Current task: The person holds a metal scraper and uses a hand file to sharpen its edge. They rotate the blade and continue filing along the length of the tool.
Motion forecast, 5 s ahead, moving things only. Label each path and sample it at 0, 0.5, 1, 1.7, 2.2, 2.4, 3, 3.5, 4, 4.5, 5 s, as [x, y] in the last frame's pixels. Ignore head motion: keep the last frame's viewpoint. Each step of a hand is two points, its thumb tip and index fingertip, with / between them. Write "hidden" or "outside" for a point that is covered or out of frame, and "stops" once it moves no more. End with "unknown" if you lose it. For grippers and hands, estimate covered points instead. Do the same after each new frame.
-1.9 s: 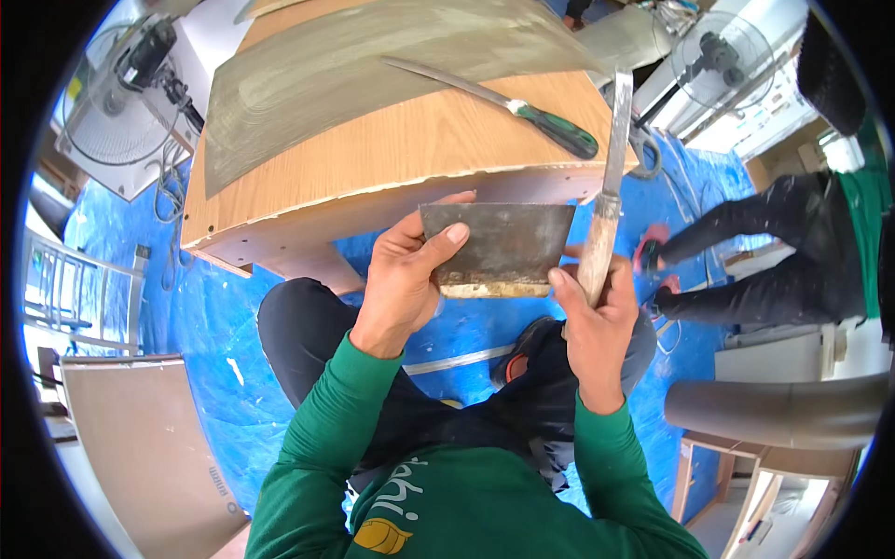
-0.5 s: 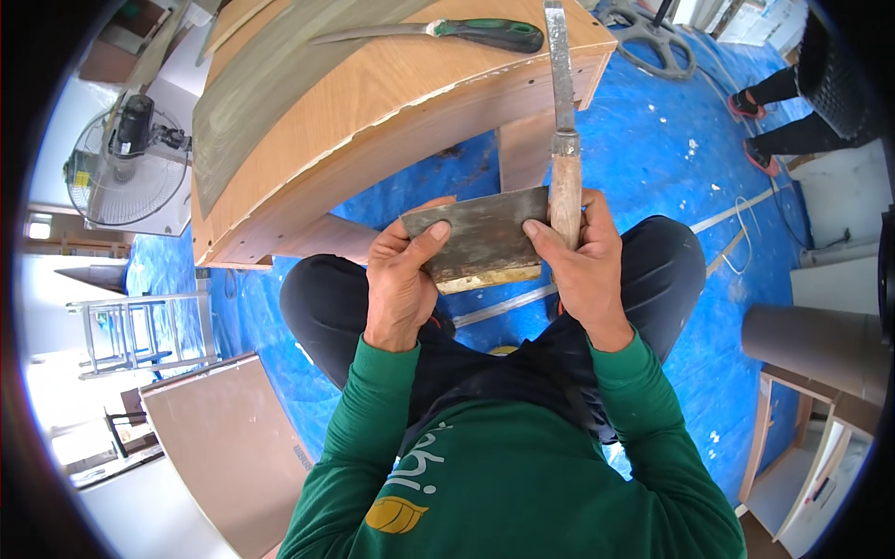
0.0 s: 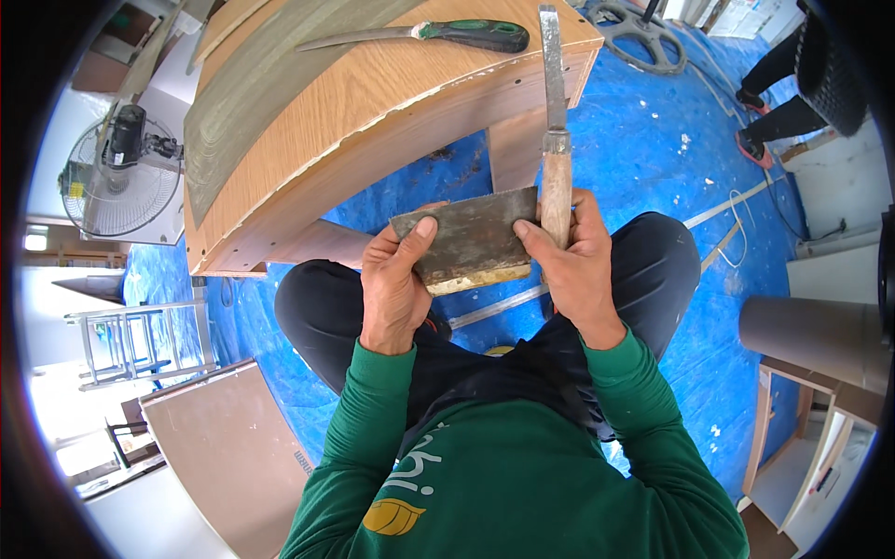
rectangular metal scraper with yellowish grip: [470, 242] [468, 239] [464, 240] [468, 247] [329, 113] [292, 76] [326, 95] [327, 93] [340, 110] [325, 113] [304, 121]
wooden-handled chisel: [555, 134] [556, 135] [555, 136] [554, 141] [594, 29] outside outside outside [484, 2] outside outside
left hand: [426, 223]/[439, 208] [394, 210]/[439, 205] [375, 209]/[437, 205] [440, 230]/[449, 212] [259, 106]/[282, 88] [222, 75]/[239, 59] [280, 88]/[292, 78] [287, 95]/[296, 76] [283, 110]/[290, 94] [260, 101]/[270, 96] [246, 109]/[254, 104]
right hand: [519, 226]/[540, 200] [519, 226]/[540, 202] [518, 228]/[539, 204] [520, 229]/[538, 207] [583, 121]/[601, 90] [552, 20]/outside [515, 21]/outside [518, 18]/outside [514, 25]/[517, 2] [505, 22]/[518, 5] [501, 20]/[519, 13]

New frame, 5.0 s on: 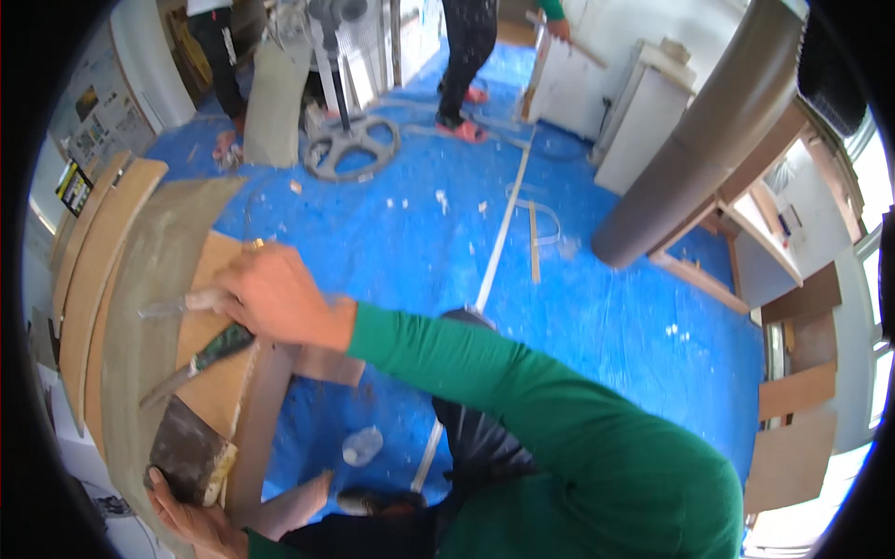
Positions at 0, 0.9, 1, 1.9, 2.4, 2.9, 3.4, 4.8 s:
left hand: [150, 470]/[150, 458] [135, 478]/[138, 467] [134, 478]/[138, 467] [156, 472]/[148, 457] [152, 470]/[145, 456] [156, 476]/[153, 459] [162, 465]/[157, 454] [157, 450]/[170, 447]
right hand: [230, 304]/[235, 288] [227, 309]/[234, 294] [227, 309]/[234, 294] [232, 307]/[237, 292] [231, 308]/[236, 292] [232, 307]/[230, 285] [233, 308]/[227, 283] [245, 282]/[238, 260]

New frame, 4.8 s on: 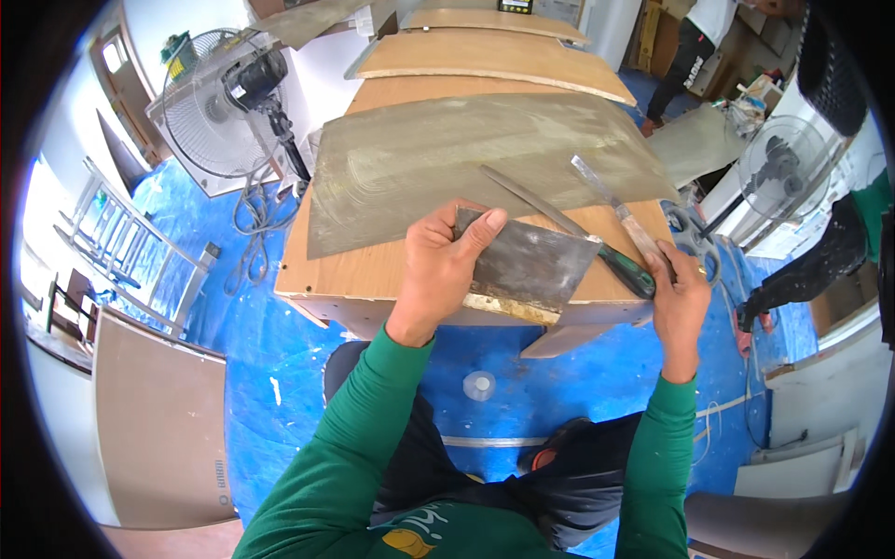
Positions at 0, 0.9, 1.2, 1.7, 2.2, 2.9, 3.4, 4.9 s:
rectangular metal scraper with yellowish grip: [522, 266] [517, 259] [510, 263] [511, 263] [509, 254] [530, 254] [533, 228] [563, 322]
wooden-handled chisel: [624, 215] [641, 227] stops
left hand: [492, 212]/[494, 225] [471, 200]/[477, 223] [475, 250]/[472, 227] [500, 250]/[479, 226] [502, 238]/[485, 225] [514, 236]/[509, 224] [524, 256]/[533, 226] [545, 332]/[556, 320]
right hand: [654, 260]/[665, 245] [585, 251]/[596, 215] [569, 255]/[567, 265] [574, 265]/[571, 281] [567, 263]/[557, 272] [594, 275]/[593, 282] [531, 319]/[534, 293] [602, 266]/[598, 271]

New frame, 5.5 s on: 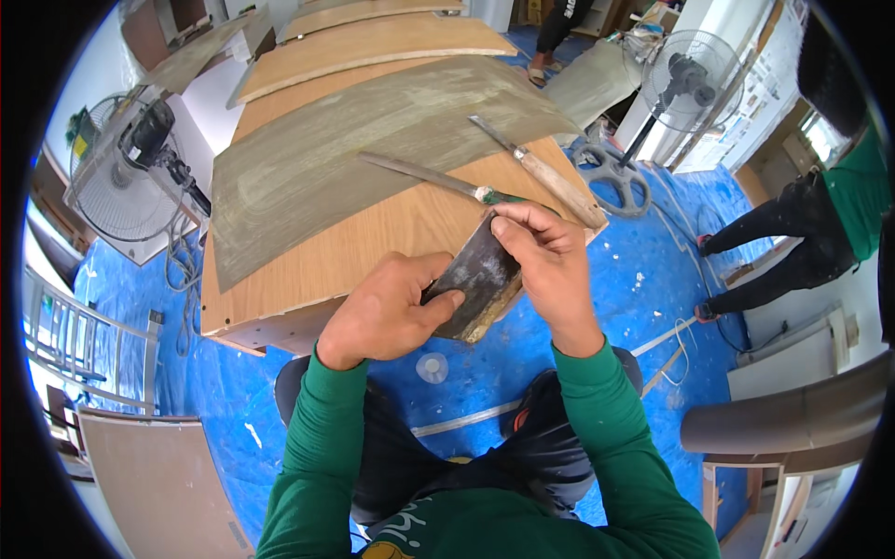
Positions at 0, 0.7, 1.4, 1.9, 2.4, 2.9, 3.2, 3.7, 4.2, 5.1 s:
rectangular metal scraper with yellowish grip: [475, 279] [482, 279] [476, 286] [474, 283] [474, 284] [479, 277] [478, 279] [473, 257] [472, 252] [477, 249]
left hand: [456, 300]/[461, 290] [461, 300]/[460, 292] [460, 307]/[462, 299] [454, 306]/[455, 301] [451, 310]/[456, 298] [452, 274]/[449, 253] [447, 274]/[443, 258] [442, 241]/[445, 223] [418, 220]/[427, 229] [427, 230]/[416, 191]
right hand: [495, 222]/[485, 216] [500, 215]/[489, 226] [490, 223]/[481, 229] [510, 201]/[486, 226] [507, 202]/[489, 218] [545, 192]/[531, 217] [568, 186]/[547, 218] [513, 241]/[504, 230] [517, 234]/[505, 230] [526, 234]/[517, 243]

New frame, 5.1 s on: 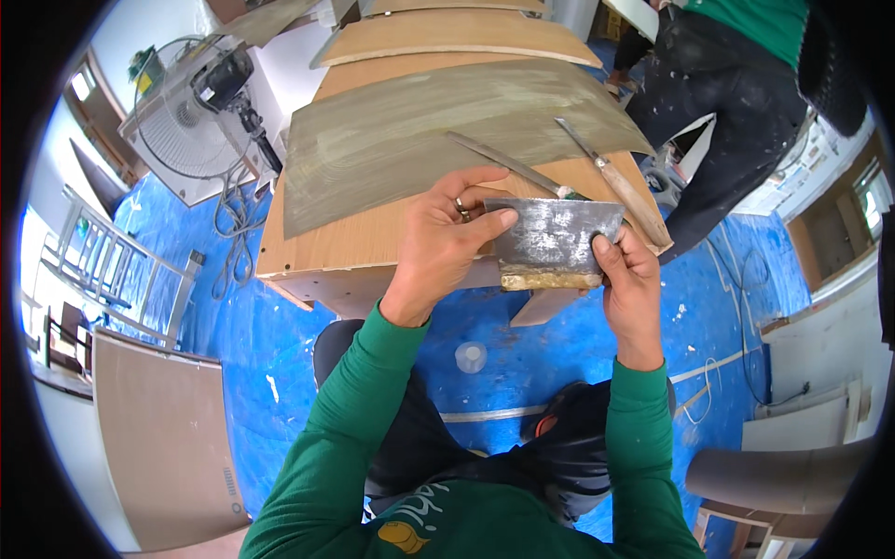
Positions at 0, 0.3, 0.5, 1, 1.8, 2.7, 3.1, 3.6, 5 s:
rectangular metal scraper with yellowish grip: [554, 242] [549, 243] [549, 242] [550, 241] [494, 296] [507, 254] [513, 256] [509, 261] [488, 284]
hand file with green and black handle: [547, 183] [547, 183] [547, 183] [547, 183] [544, 182] [586, 366] [579, 385] [587, 372] [580, 375]
left hand: [511, 214]/[505, 176] [508, 206]/[503, 183] [503, 198]/[505, 186] [506, 197]/[514, 185] [470, 285]/[484, 277] [546, 221]/[550, 202] [546, 215]/[539, 202] [515, 238]/[523, 217] [446, 275]/[500, 238]
right hand: [600, 237]/[589, 245] [597, 236]/[582, 240] [596, 238]/[586, 247] [597, 236]/[583, 241] [575, 212]/[583, 187] [583, 417]/[600, 382] [593, 437]/[601, 398] [594, 423]/[603, 381] [584, 424]/[595, 382]

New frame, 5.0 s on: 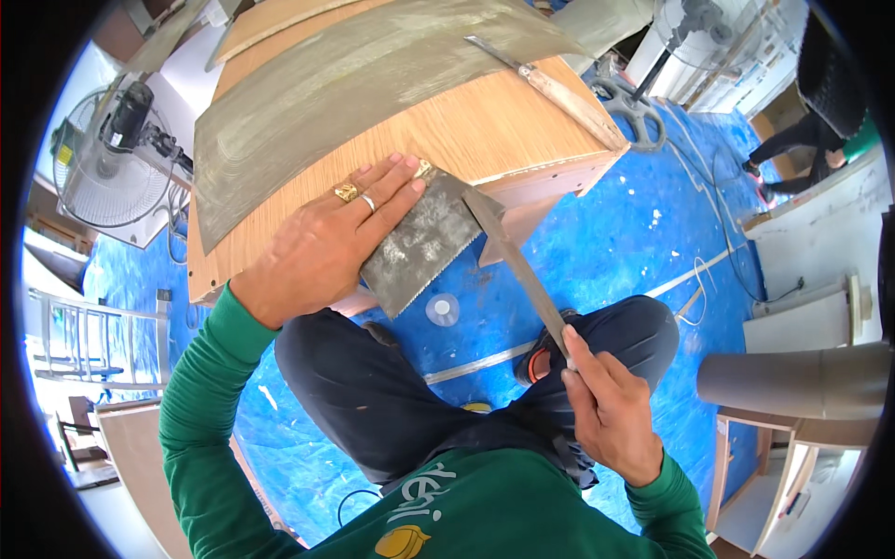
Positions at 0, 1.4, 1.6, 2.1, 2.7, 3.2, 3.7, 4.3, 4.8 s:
rectangular metal scraper with yellowish grip: [417, 238] [417, 221] [421, 223] [448, 241] [433, 251] [434, 249] [429, 249] [430, 252] [445, 247]
hand file with green and black handle: [550, 316] [533, 284] [537, 283] [535, 279] [533, 293] [523, 286] [507, 272] [483, 203] [522, 235]
left hand: [370, 241]/[416, 181] [348, 246]/[322, 206] [373, 241]/[351, 253] [423, 234]/[430, 218] [411, 207]/[425, 203] [409, 211]/[421, 203] [409, 211]/[421, 204] [408, 208]/[418, 200] [422, 221]/[433, 209]
right hand: [569, 369]/[569, 322] [545, 343]/[548, 293] [555, 338]/[552, 291] [550, 332]/[551, 285] [554, 341]/[552, 301] [549, 338]/[544, 296] [533, 322]/[528, 278] [515, 257]/[507, 210] [548, 268]/[529, 229]

